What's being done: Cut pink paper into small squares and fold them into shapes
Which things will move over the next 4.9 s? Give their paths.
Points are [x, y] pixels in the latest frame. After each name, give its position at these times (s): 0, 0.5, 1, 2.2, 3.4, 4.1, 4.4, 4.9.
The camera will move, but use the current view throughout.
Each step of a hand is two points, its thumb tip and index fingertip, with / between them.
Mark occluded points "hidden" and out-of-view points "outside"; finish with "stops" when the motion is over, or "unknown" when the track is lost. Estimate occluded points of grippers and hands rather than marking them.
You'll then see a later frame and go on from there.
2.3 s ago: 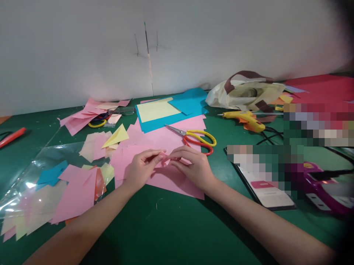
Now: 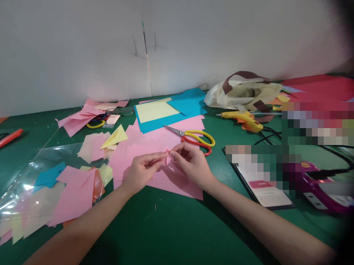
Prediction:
small folded pink paper: [166, 156] [165, 156] [164, 158] [164, 155] [166, 162] [164, 164] [163, 164] [161, 164]
left hand: [164, 162]/[168, 154] [167, 164]/[168, 161] [168, 163]/[167, 163] [158, 156]/[158, 156] [163, 160]/[164, 157] [161, 158]/[160, 159] [159, 157]/[160, 160] [159, 158]/[158, 161]
right hand: [171, 153]/[172, 156] [169, 156]/[166, 151] [169, 156]/[166, 157] [164, 164]/[173, 164] [171, 159]/[169, 158] [175, 163]/[162, 164] [174, 164]/[161, 164] [166, 162]/[169, 157]

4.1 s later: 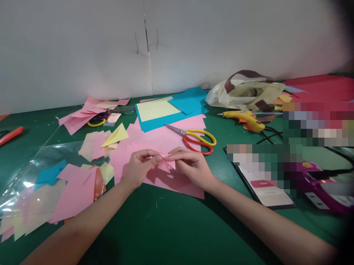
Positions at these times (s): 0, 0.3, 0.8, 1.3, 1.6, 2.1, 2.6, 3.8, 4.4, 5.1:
left hand: [162, 157]/[162, 158] [161, 156]/[161, 158] [161, 157]/[160, 160] [166, 160]/[163, 161] [165, 158]/[163, 161] [167, 162]/[164, 163] [168, 164]/[166, 164] [162, 154]/[159, 161] [166, 159]/[166, 158] [167, 159]/[168, 157]
right hand: [176, 162]/[164, 162] [176, 163]/[163, 162] [168, 160]/[171, 155] [170, 158]/[165, 149] [168, 160]/[163, 158] [168, 162]/[165, 159] [173, 162]/[165, 164] [166, 164]/[165, 150] [173, 153]/[168, 149] [173, 153]/[169, 153]

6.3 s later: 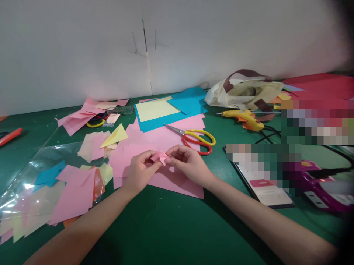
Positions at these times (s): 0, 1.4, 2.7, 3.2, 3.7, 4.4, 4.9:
left hand: [165, 160]/[164, 160] [164, 158]/[164, 145] [169, 162]/[166, 153] [167, 160]/[166, 157] [167, 159]/[167, 159] [168, 164]/[165, 170] [164, 157]/[161, 166]
right hand: [165, 161]/[167, 158] [166, 159]/[171, 153] [166, 160]/[166, 160] [168, 159]/[168, 164] [172, 155]/[167, 150] [168, 158]/[167, 160] [164, 160]/[164, 157]

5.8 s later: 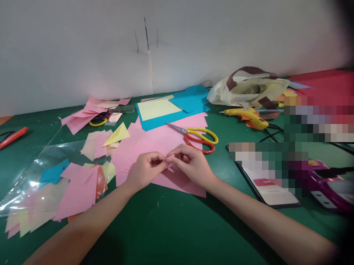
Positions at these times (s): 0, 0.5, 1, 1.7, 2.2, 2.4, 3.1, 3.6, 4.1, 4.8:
small folded pink paper: [168, 160] [168, 159] [163, 155] stops
left hand: [170, 161]/[169, 167] [168, 159]/[167, 159] [163, 151]/[158, 150] [162, 152]/[154, 157] [161, 153]/[156, 156] [162, 153]/[158, 155] [163, 153]/[155, 157] [162, 151]/[157, 155] [165, 157]/[160, 157] [168, 157]/[164, 143]
right hand: [168, 158]/[168, 159] [171, 156]/[165, 152] [171, 160]/[162, 147] [171, 158]/[161, 149] [173, 159]/[161, 150] [173, 159]/[161, 150] [173, 158]/[162, 152] [170, 160]/[162, 149] [168, 159]/[165, 155] [170, 155]/[170, 157]

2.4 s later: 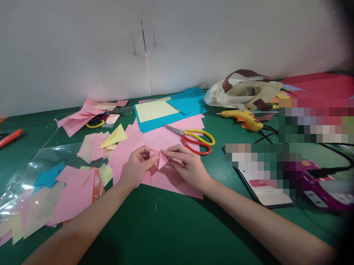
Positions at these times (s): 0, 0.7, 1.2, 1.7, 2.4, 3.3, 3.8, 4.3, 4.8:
left hand: [159, 155]/[156, 157] [160, 155]/[153, 159] [159, 154]/[155, 157] [162, 159]/[157, 159] [165, 160]/[161, 145] [164, 161]/[163, 148] [166, 163]/[165, 150] [164, 157]/[160, 144] [165, 161]/[162, 145]
right hand: [170, 161]/[158, 152] [170, 160]/[159, 154] [168, 162]/[159, 152] [166, 161]/[162, 157] [167, 158]/[167, 159] [166, 157]/[168, 164] stops

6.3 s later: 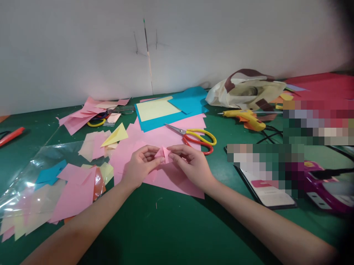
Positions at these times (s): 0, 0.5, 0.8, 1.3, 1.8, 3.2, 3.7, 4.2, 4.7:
small folded pink paper: [163, 155] [163, 155] [161, 157] [158, 160] [161, 161] [164, 159] stops
left hand: [164, 159]/[161, 152] [164, 159]/[162, 151] [163, 161]/[165, 153] [164, 163]/[166, 159] [168, 167]/[167, 153] [168, 163]/[162, 142] [167, 163]/[164, 145] unknown
right hand: [171, 155]/[167, 151] [170, 156]/[166, 151] [170, 157]/[164, 154] [166, 164]/[159, 159] [166, 161]/[169, 163] [166, 156]/[173, 159] [166, 158]/[175, 164] [165, 159]/[171, 164] [165, 161]/[165, 159]

